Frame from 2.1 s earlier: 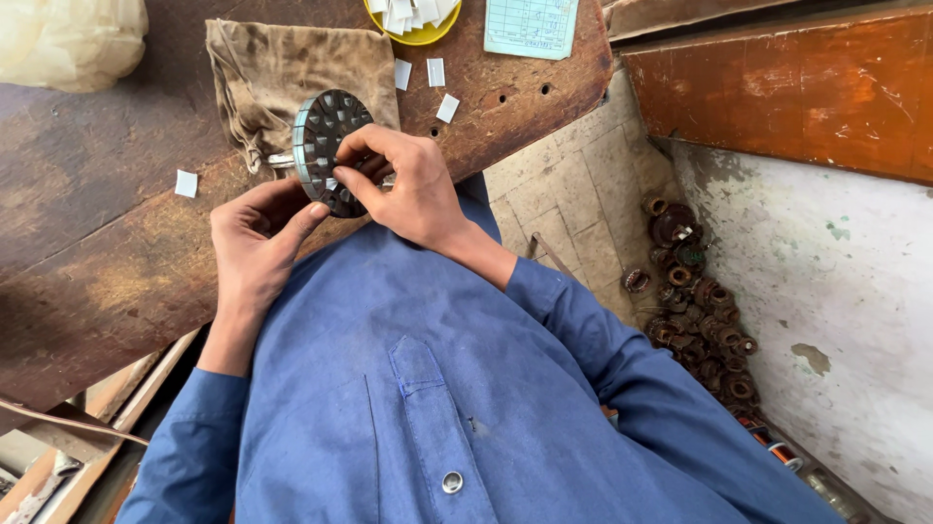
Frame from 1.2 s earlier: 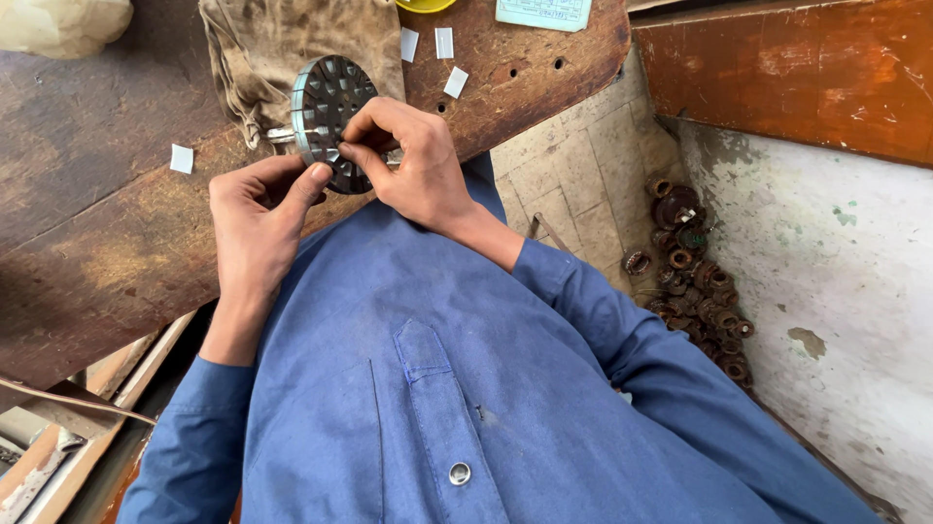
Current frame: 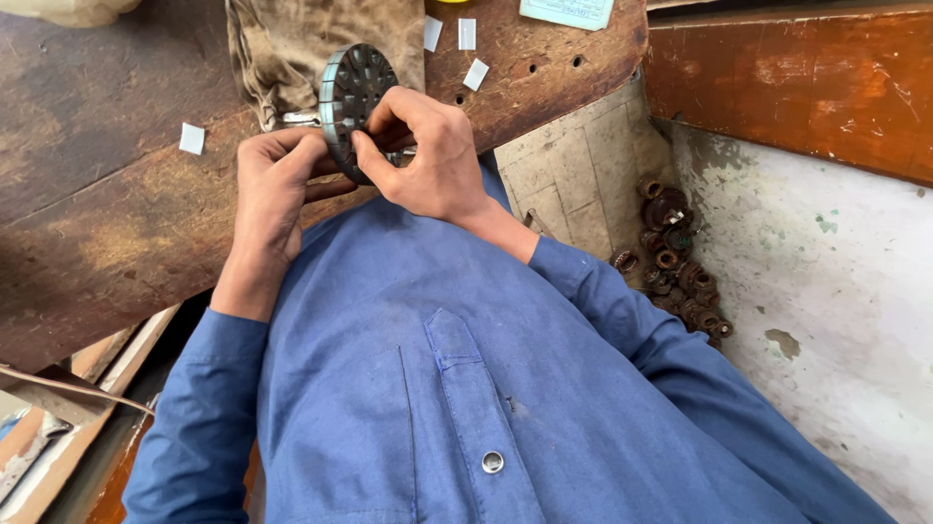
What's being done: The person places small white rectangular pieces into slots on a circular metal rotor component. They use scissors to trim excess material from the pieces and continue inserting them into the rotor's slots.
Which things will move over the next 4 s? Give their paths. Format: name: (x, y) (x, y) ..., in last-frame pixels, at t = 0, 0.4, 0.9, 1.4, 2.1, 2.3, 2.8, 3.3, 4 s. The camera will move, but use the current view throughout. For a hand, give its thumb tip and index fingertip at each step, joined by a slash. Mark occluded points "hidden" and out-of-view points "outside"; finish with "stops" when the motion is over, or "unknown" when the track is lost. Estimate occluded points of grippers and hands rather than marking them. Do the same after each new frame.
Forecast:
circular slotted metal rotor with shaft: (360, 112) (358, 108) (356, 99) (357, 97) (355, 97) stops
left hand: (322, 138)/(344, 141) (327, 136)/(347, 137) (326, 136)/(343, 132) (331, 136)/(343, 130) (336, 131)/(334, 120) (335, 134)/(333, 123) (333, 133)/(334, 122) stops
right hand: (355, 138)/(379, 132) (360, 136)/(381, 137) (370, 133)/(375, 127) (364, 116)/(375, 116) (355, 116)/(373, 120) (354, 119)/(374, 123) (348, 123)/(368, 124) stops

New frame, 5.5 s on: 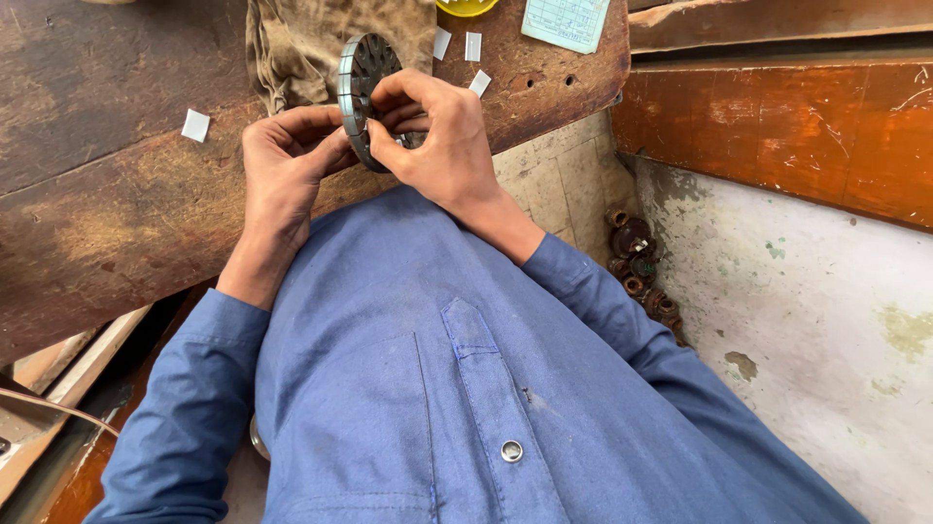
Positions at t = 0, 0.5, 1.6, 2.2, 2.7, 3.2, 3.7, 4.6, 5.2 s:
circular slotted metal rotor with shaft: (372, 102) (386, 112) (394, 87) (395, 129) (395, 129) (380, 133) (385, 106) (380, 118) (371, 117)
small white rectangular piece: (480, 83) (480, 83) (443, 99) (412, 89) (405, 77) (392, 129) (384, 89) (376, 101) (371, 109)
left hand: (352, 127)/(351, 115) (257, 141)/(288, 121) (411, 95)/(396, 55) (394, 94)/(399, 78) (387, 75)/(394, 65) (423, 205)/(380, 36) (433, 183)/(373, 15) (426, 200)/(373, 35) (419, 202)/(361, 35)
right hand: (370, 124)/(372, 98) (498, 83)/(511, 57) (454, 104)/(462, 81) (429, 110)/(421, 91) (418, 85)/(415, 80) (397, 136)/(397, 124) (391, 99)/(393, 88) (385, 123)/(389, 117) (385, 126)/(382, 109)

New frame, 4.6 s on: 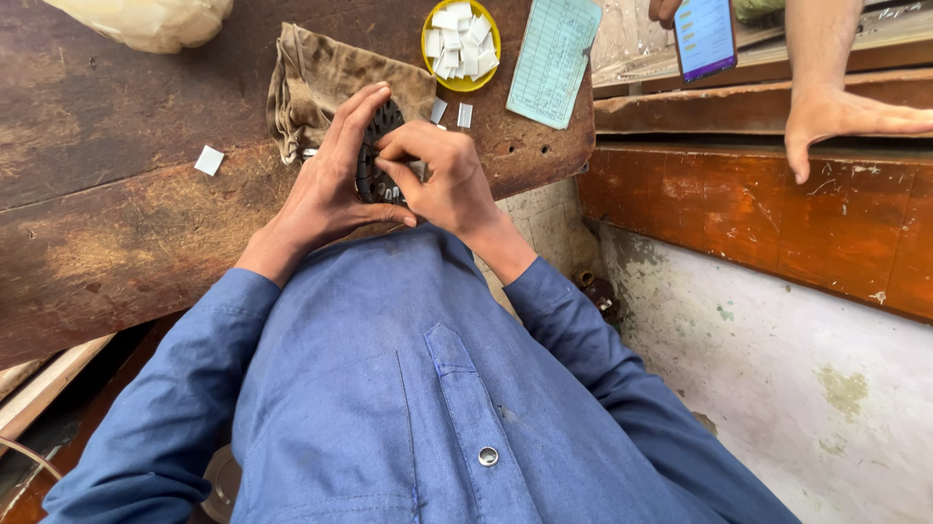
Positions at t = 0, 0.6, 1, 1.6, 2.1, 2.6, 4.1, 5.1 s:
circular slotted metal rotor with shaft: (380, 157) (373, 156) (371, 158) (369, 160) (364, 163) (358, 169) (359, 163) (423, 160)
left hand: (415, 230)/(383, 90) (409, 231)/(374, 88) (408, 230)/(370, 92) (405, 229)/(370, 96) (404, 224)/(356, 95) (397, 226)/(357, 97) (394, 221)/(333, 89) (436, 192)/(411, 132)
right hand: (385, 161)/(389, 156) (384, 165)/(383, 150) (383, 160)/(381, 148) (376, 162)/(374, 147) (364, 143)/(361, 103) (365, 167)/(362, 118) (358, 153)/(373, 152) (446, 178)/(469, 152)

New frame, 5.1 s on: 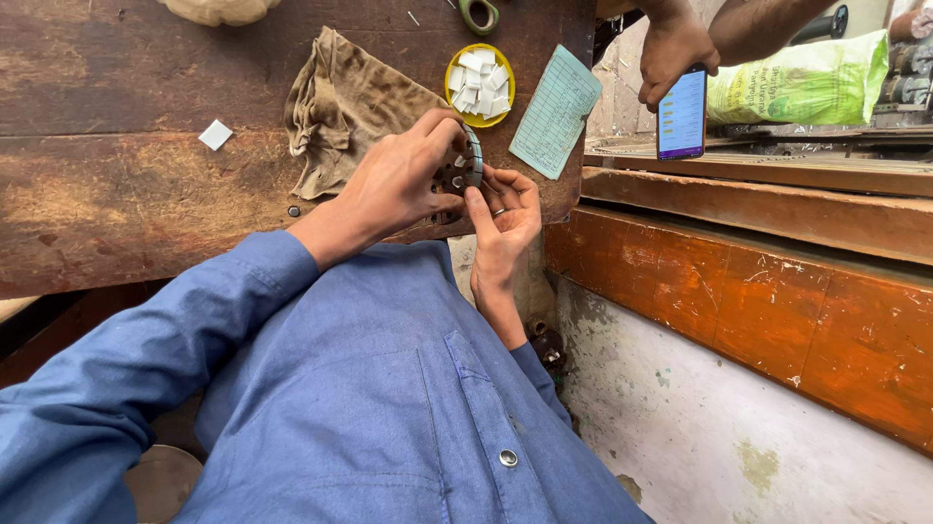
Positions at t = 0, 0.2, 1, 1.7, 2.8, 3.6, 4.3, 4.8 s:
left hand: (462, 202)/(454, 144) (463, 204)/(457, 150) (463, 203)/(454, 163) (462, 211)/(449, 161) (455, 216)/(443, 160) (451, 221)/(445, 167) (444, 227)/(436, 174) (428, 224)/(426, 165)
right hand: (471, 192)/(496, 174) (473, 188)/(496, 173) (467, 182)/(489, 164) (491, 161)/(491, 154) (468, 162)/(479, 156) (469, 169)/(476, 164) (465, 178)/(472, 169) (455, 181)/(459, 173)

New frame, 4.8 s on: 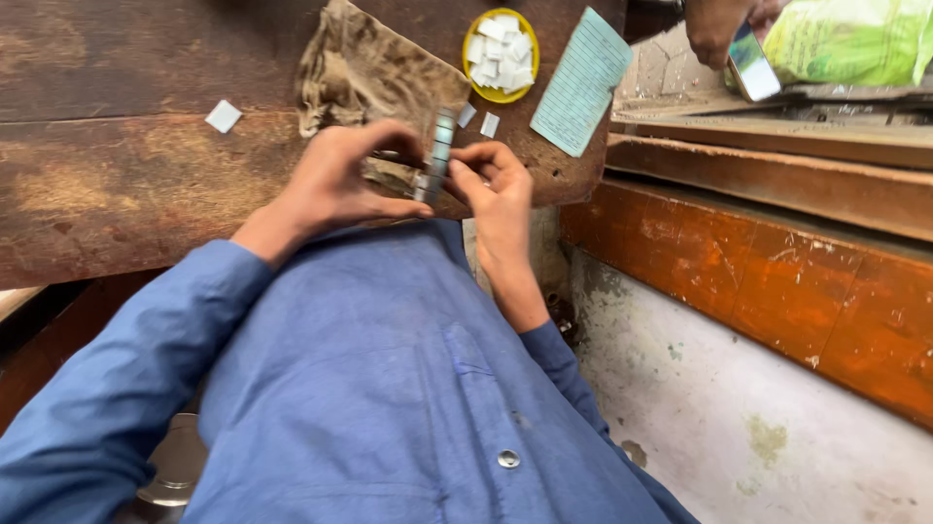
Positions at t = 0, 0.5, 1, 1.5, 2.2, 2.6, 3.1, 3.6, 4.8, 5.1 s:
circular slotted metal rotor with shaft: (434, 160) (425, 147) (422, 145) (419, 145) (415, 146) (421, 145) (413, 155) stops
left hand: (424, 213)/(421, 149) (403, 201)/(396, 142) (394, 198)/(382, 156) (393, 199)/(384, 141) (392, 201)/(386, 164) (397, 199)/(388, 140) (380, 147)/(387, 143) (383, 144)/(385, 143) (377, 152)/(384, 145) (377, 154)/(384, 145)
right hand: (455, 165)/(458, 156) (431, 166)/(439, 152) (427, 151)/(433, 147) (417, 150)/(429, 157) (414, 160)/(430, 169) (425, 155)/(431, 140) (413, 158)/(421, 149) (407, 153)/(415, 154) (400, 161)/(414, 144) (402, 162)/(412, 147)

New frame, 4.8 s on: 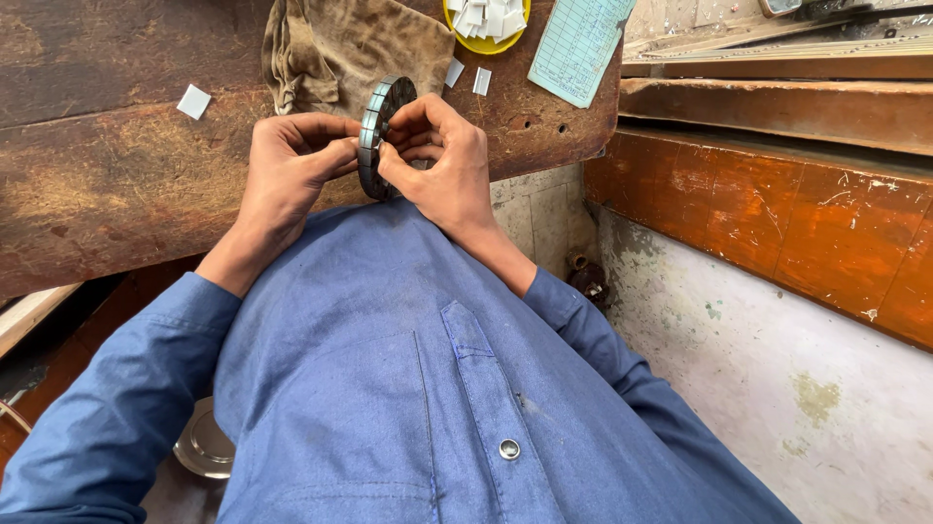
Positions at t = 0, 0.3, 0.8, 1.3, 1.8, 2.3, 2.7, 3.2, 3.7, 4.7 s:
circular slotted metal rotor with shaft: (388, 138) (390, 138) (392, 138) (393, 135) (393, 134) (400, 138) (388, 95) stops
small white rectangular piece: (379, 144) (380, 143) (383, 142) (385, 141) (389, 123) hidden hidden hidden hidden hidden
small white rectangular piece: (481, 82) (481, 82) (481, 82) (481, 82) (481, 82) (481, 83) (481, 105) (448, 131) (408, 145) (405, 105)
left hand: (357, 140)/(365, 131) (358, 142)/(366, 131) (364, 144)/(368, 129) (364, 138)/(370, 122) (364, 130)/(371, 124) (403, 94)/(387, 93) (384, 40)/(362, 43) (261, 264)/(243, 139) (412, 162)/(414, 148) (388, 141)/(362, 54)
right hand: (380, 147)/(392, 127) (382, 148)/(391, 130) (387, 150)/(394, 131) (400, 137)/(401, 121) (403, 127)/(409, 118) (482, 94)/(499, 73) (491, 105)/(497, 93) (462, 134)/(465, 123) (443, 169)/(435, 160) (417, 117)/(414, 109)

